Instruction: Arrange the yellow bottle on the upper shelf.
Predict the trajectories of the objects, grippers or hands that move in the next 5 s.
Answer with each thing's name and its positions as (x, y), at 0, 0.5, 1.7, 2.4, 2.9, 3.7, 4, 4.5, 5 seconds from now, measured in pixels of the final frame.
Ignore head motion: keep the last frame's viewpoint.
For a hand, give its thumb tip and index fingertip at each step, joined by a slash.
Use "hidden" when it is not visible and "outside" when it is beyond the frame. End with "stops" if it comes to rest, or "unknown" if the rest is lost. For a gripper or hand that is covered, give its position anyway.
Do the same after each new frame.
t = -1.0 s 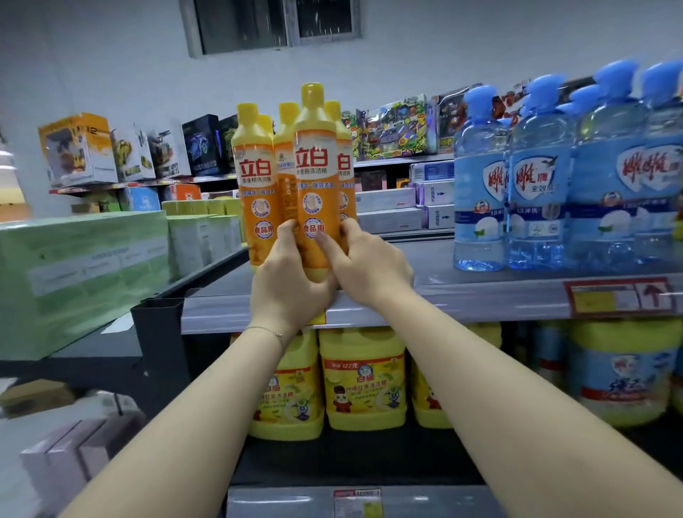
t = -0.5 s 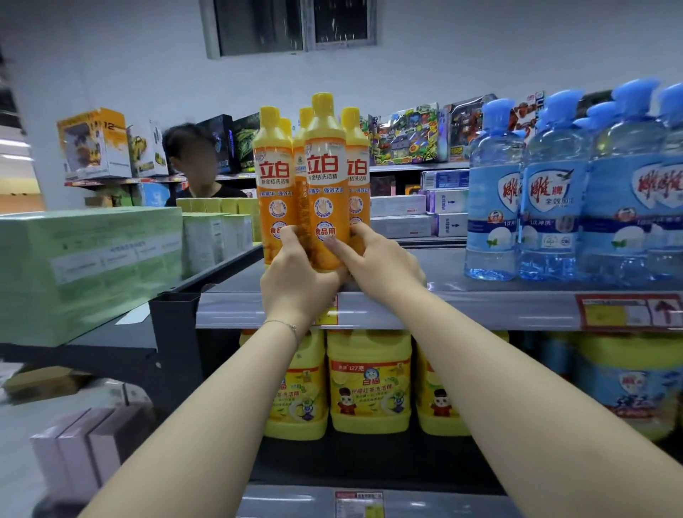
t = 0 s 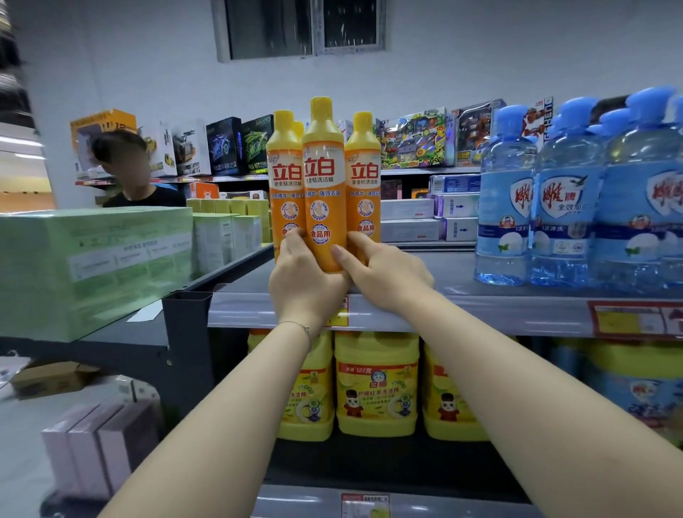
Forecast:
orange-yellow dish soap bottle: (324, 193) (291, 194) (289, 194) (288, 195) (289, 194) (295, 196) (312, 196) stops
left hand: (348, 251)/(307, 228) (325, 254)/(276, 235) (315, 244)/(275, 239) (316, 244)/(275, 239) (315, 245)/(274, 239) (320, 246)/(284, 233) (331, 249)/(287, 221) (323, 252)/(295, 248) (324, 253)/(291, 251)
right hand: (336, 243)/(346, 231) (339, 211)/(343, 195) (304, 116)/(319, 114) (325, 121)/(322, 114) (326, 119)/(319, 110) (355, 246)/(377, 230) (353, 246)/(365, 233) (309, 247)/(326, 232) (315, 256)/(329, 232)

